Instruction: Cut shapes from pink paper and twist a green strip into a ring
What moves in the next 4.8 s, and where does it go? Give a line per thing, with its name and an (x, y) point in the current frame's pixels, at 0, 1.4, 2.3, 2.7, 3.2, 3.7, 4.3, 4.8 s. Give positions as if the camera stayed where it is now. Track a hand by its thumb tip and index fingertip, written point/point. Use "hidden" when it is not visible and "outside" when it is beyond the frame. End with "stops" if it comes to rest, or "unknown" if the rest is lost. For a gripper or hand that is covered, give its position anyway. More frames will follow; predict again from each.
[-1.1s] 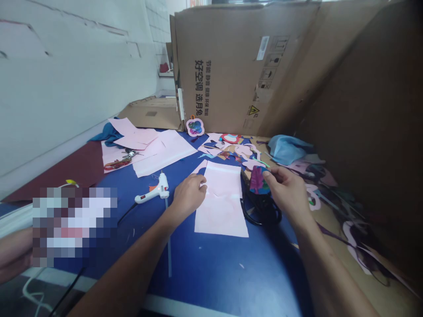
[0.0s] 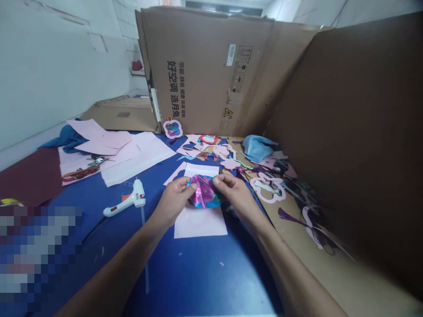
shiny magenta and teal fabric piece: (204, 192) (203, 198) (203, 196) (206, 194) (208, 191) (209, 189) (244, 175) (217, 204)
left hand: (202, 184)/(202, 183) (207, 191)/(203, 190) (207, 189)/(200, 192) (208, 188)/(200, 192) (203, 186)/(198, 190) (199, 184)/(196, 188) (187, 174)/(185, 178) (209, 189)/(208, 185)
right hand: (214, 179)/(214, 186) (206, 185)/(209, 189) (206, 182)/(208, 188) (210, 179)/(209, 185) (214, 178)/(213, 184) (218, 176)/(218, 181) (250, 161)/(248, 167) (217, 186)/(215, 192)

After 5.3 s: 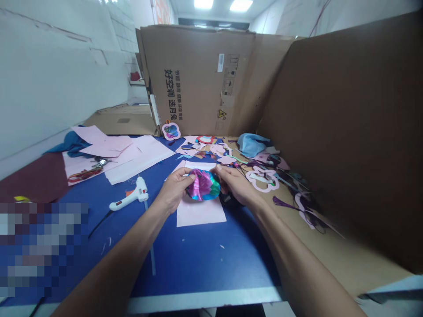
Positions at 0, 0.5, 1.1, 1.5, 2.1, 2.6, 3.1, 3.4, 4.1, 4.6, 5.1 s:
shiny magenta and teal fabric piece: (203, 185) (225, 166) (242, 162) (245, 159) (247, 159) (240, 163) (238, 164) (237, 164) (241, 161) (238, 163) (211, 177)
pink sheet with flower outline: (200, 210) (200, 210) (200, 210) (200, 210) (197, 222) stops
plain pink paper square: (200, 166) (200, 166) (200, 166) (200, 166) (200, 166) (200, 166) (198, 172) (198, 170) (173, 157) (218, 163) (218, 163)
left hand: (200, 175)/(198, 173) (186, 167)/(184, 163) (183, 184)/(182, 184) (180, 183)/(181, 186) (188, 196)/(190, 195) (189, 181)/(182, 180) (187, 180)/(182, 181) (179, 169)/(179, 172) (161, 164)/(152, 155) (188, 173)/(187, 169) (200, 171)/(199, 174)
right hand: (215, 165)/(212, 178) (230, 160)/(232, 164) (246, 153)/(249, 157) (251, 151)/(254, 155) (255, 153)/(258, 156) (245, 156)/(249, 160) (242, 157)/(246, 161) (241, 157)/(245, 161) (246, 155)/(250, 158) (242, 156)/(246, 160) (217, 166)/(220, 170)

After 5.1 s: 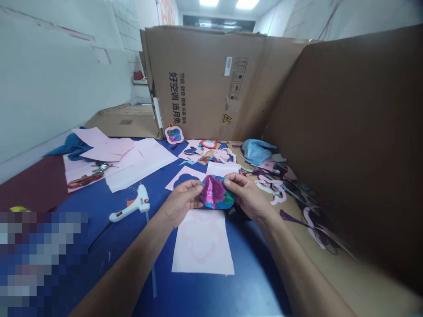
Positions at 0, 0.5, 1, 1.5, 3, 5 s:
shiny magenta and teal fabric piece: (216, 192) (208, 194) (206, 196) (206, 200) stops
left hand: (205, 186)/(203, 186) (205, 186)/(201, 188) (204, 183)/(197, 186) (205, 191)/(199, 194) (205, 188)/(200, 191) (207, 190)/(203, 188)
right hand: (224, 182)/(226, 184) (216, 186)/(220, 190) (215, 187)/(216, 190) (214, 188)/(218, 193) (207, 193)/(211, 197) (204, 194)/(206, 193)

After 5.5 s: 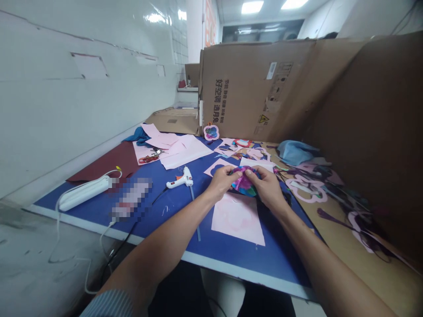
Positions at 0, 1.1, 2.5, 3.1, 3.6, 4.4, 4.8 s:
left hand: (245, 173)/(240, 175) (246, 174)/(241, 175) (244, 172)/(237, 173) (244, 172)/(236, 172) (243, 169)/(234, 171) (241, 165)/(233, 160) (245, 168)/(237, 169)

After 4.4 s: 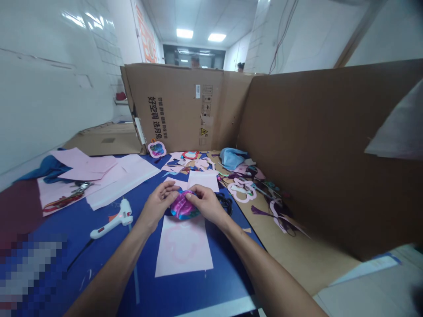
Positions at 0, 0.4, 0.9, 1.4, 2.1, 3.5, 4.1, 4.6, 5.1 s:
shiny magenta and teal fabric piece: (183, 204) (183, 204) (183, 202) (182, 201) (204, 185) hidden (217, 198) stops
plain pink paper square: (204, 180) (204, 180) (204, 180) (204, 180) (204, 180) (204, 180) (202, 173) (188, 188) (178, 199)
left hand: (180, 192)/(176, 184) (184, 195)/(180, 194) (185, 195)/(182, 194) (182, 194)/(177, 197) (174, 192)/(172, 192) (186, 212)/(189, 202) (186, 212)/(189, 202) (169, 184)/(178, 184) (170, 198)/(170, 189)
right hand: (185, 195)/(187, 198) (183, 197)/(184, 198) (185, 195)/(188, 197) (187, 192)/(189, 195) (210, 178)/(210, 182) (204, 196)/(202, 196) (204, 186)/(200, 180) (204, 184)/(202, 180) (224, 173)/(215, 172)

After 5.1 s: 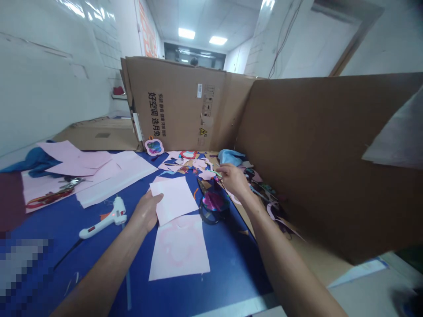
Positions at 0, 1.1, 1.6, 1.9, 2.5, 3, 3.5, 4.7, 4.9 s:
plain pink paper square: (174, 199) (179, 192) (180, 192) (180, 192) (180, 192) (181, 192) (180, 193) (175, 192) (171, 189)
light blue shiny cloth: (230, 157) (239, 134) (235, 137) (219, 156) (210, 155) stops
pink paper offcut: (242, 169) (242, 169) (242, 169) (242, 169) (242, 169) (238, 153) (248, 143) (237, 161) (237, 161)
left hand: (166, 197)/(167, 188) (168, 194)/(168, 184) (168, 195)/(170, 186) (169, 194)/(170, 185) (169, 194)/(170, 184) (171, 195)/(171, 185) (170, 195)/(171, 186) (166, 192)/(166, 183) (162, 190)/(160, 180)
right hand: (223, 174)/(213, 172) (243, 123)/(243, 115) (226, 115)/(235, 99) (230, 144)/(229, 141) (238, 151)/(237, 139) (242, 154)/(241, 156) (257, 136)/(254, 139) (244, 185)/(241, 180) (239, 200)/(236, 193)

